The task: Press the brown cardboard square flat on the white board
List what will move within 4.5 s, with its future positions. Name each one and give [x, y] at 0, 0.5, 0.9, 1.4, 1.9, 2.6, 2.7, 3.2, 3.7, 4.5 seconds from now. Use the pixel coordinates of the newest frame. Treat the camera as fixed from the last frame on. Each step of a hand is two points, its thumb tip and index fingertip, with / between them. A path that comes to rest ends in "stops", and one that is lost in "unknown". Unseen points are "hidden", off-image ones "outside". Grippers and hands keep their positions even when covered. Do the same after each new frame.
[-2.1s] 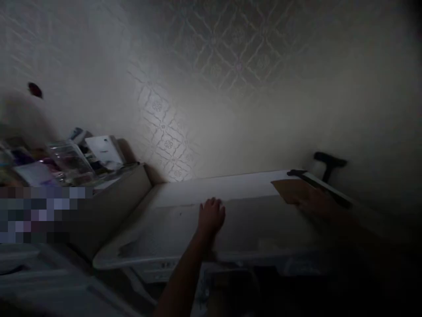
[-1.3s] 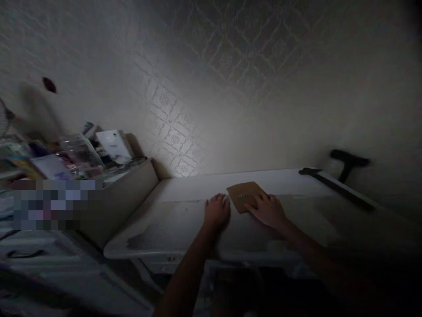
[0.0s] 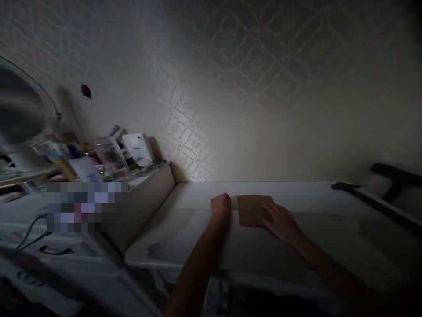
left hand: [227, 201]/[229, 201] [215, 198]/[215, 198] [243, 206]/[243, 206] [242, 203]/[242, 204] [218, 199]/[219, 197] [247, 209]/[248, 208] [248, 209]/[248, 208] [217, 196]/[218, 195] [225, 197]/[226, 194] [236, 198]/[236, 198]

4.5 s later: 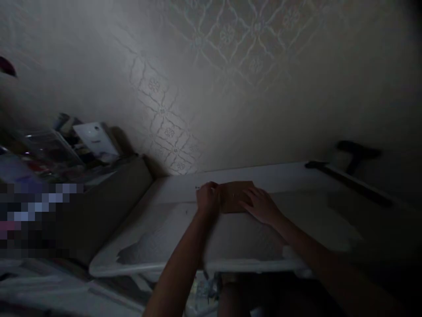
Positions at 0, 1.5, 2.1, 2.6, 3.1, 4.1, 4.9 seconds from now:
left hand: [217, 187]/[217, 187] [212, 188]/[213, 187] [222, 191]/[222, 189] [236, 197]/[237, 196] [234, 198]/[235, 198] [198, 190]/[199, 190] [201, 191]/[203, 189]

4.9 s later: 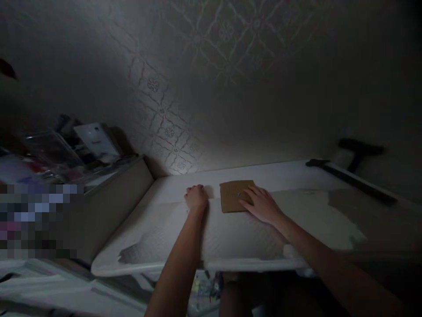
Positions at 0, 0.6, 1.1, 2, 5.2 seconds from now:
brown cardboard square: [237, 196] [237, 196] [237, 196] [235, 197] [143, 214]
dark hammer: [349, 180] [349, 180] [349, 180] [349, 180] [302, 176]
left hand: [202, 191]/[203, 188] [234, 196]/[239, 191] [237, 196]/[239, 193] [201, 189]/[202, 189] [255, 194]/[255, 200]
right hand: [242, 201]/[243, 192] [242, 202]/[242, 192] [242, 202]/[242, 192] [240, 203]/[241, 192] [306, 184]/[304, 176]

